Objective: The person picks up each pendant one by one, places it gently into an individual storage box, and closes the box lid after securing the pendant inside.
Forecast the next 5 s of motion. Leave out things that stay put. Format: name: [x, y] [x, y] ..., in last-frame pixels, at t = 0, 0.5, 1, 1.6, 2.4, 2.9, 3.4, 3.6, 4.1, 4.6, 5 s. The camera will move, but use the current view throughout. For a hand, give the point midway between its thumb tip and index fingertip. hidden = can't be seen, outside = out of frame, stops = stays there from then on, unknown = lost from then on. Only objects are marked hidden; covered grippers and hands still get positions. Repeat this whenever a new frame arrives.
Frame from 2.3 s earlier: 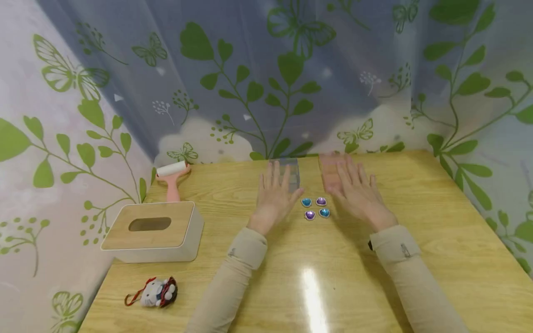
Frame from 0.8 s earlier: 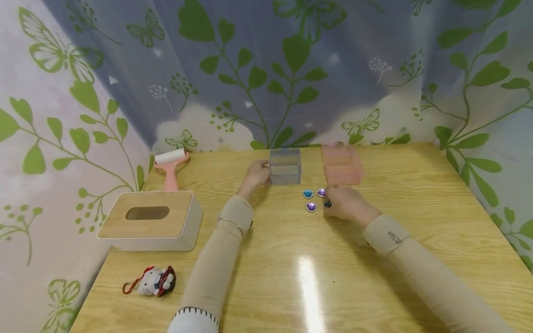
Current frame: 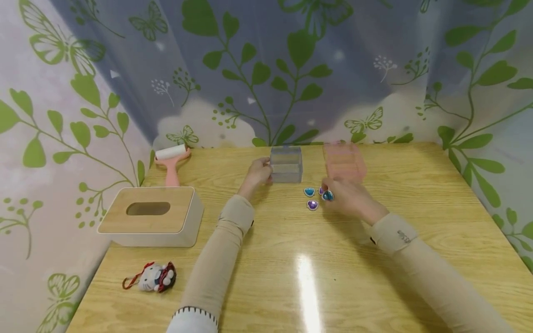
blue heart pendant: [327, 196] [319, 174] [304, 166] [292, 166] [282, 168] [281, 173] [281, 178] stops
right hand: [323, 196] [315, 175] [302, 167] [289, 167] [280, 169] [280, 173] [284, 162] [294, 168] [308, 189] [310, 195] [308, 194]

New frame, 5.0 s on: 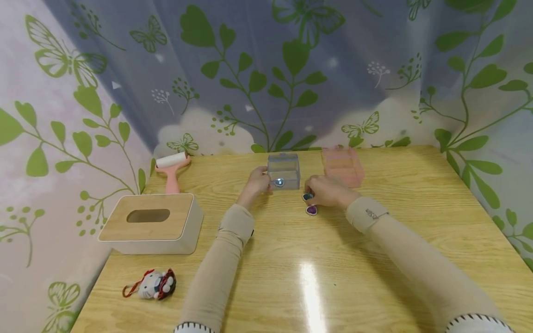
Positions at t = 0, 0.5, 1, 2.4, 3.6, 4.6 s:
blue heart pendant: [307, 196] [309, 195] [307, 183] [289, 168] [288, 171] [289, 175]
right hand: [306, 198] [307, 197] [304, 185] [287, 169] [285, 172] [321, 146]

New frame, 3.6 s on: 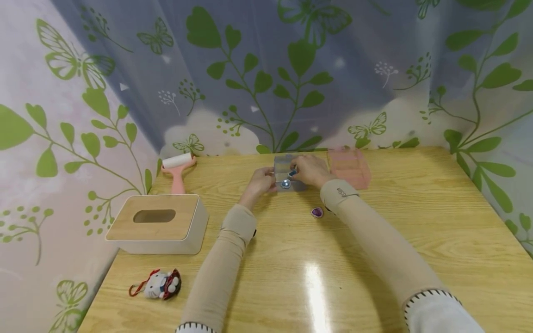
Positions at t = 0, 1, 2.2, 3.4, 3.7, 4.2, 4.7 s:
purple heart pendant: [328, 197] [328, 197] [328, 197] [328, 196] [329, 197] [329, 197] [331, 185]
left hand: [275, 174] [275, 172] [296, 164] [327, 197] [327, 197] [325, 196] [330, 186]
right hand: [290, 173] [327, 147] [350, 164] [354, 166] stops

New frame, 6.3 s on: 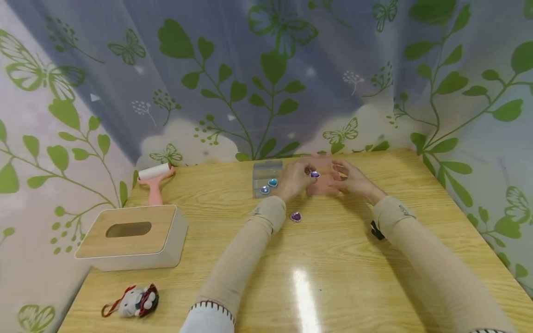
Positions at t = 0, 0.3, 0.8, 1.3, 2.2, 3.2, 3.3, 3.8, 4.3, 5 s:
purple heart pendant: [314, 174] [315, 176] [315, 181] [313, 185] stops
purple heart pendant: [296, 216] [296, 216] [296, 216] [296, 216] [296, 216] [298, 219] [298, 219] [305, 208] [309, 189] [315, 175]
left hand: [314, 175] [314, 176] [314, 179] [312, 171] [306, 198] [295, 219] [295, 219] [304, 207] [310, 188] [315, 175]

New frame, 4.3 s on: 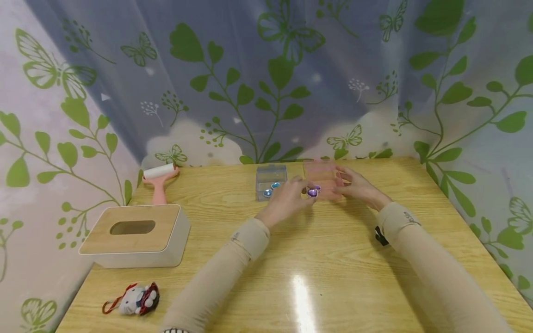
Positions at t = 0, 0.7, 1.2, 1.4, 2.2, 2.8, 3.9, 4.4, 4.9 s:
purple heart pendant: [312, 192] [318, 179] [321, 179] [323, 180] [327, 180] [328, 188] stops
left hand: [313, 192] [318, 180] [321, 180] [323, 182] [326, 182] [323, 170] [308, 159] stops
right hand: [332, 176] [332, 177] [332, 177] [332, 177] [332, 177] [332, 175] [332, 154] stops

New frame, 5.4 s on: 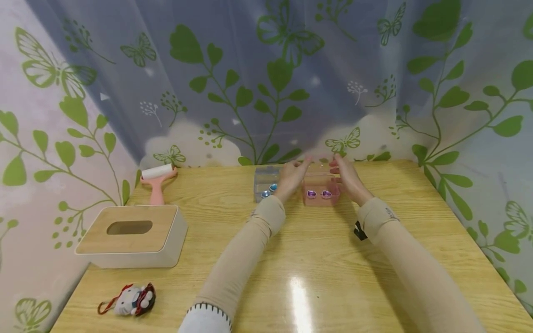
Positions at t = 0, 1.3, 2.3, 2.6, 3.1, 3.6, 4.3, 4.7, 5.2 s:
left hand: [306, 162] [308, 177] [308, 177] [277, 155] [255, 163] [258, 166] [259, 162] [257, 162] [259, 167]
right hand: [330, 160] [329, 176] [331, 175] [319, 155] [287, 158] [281, 162] [281, 160] [282, 159] [279, 167]

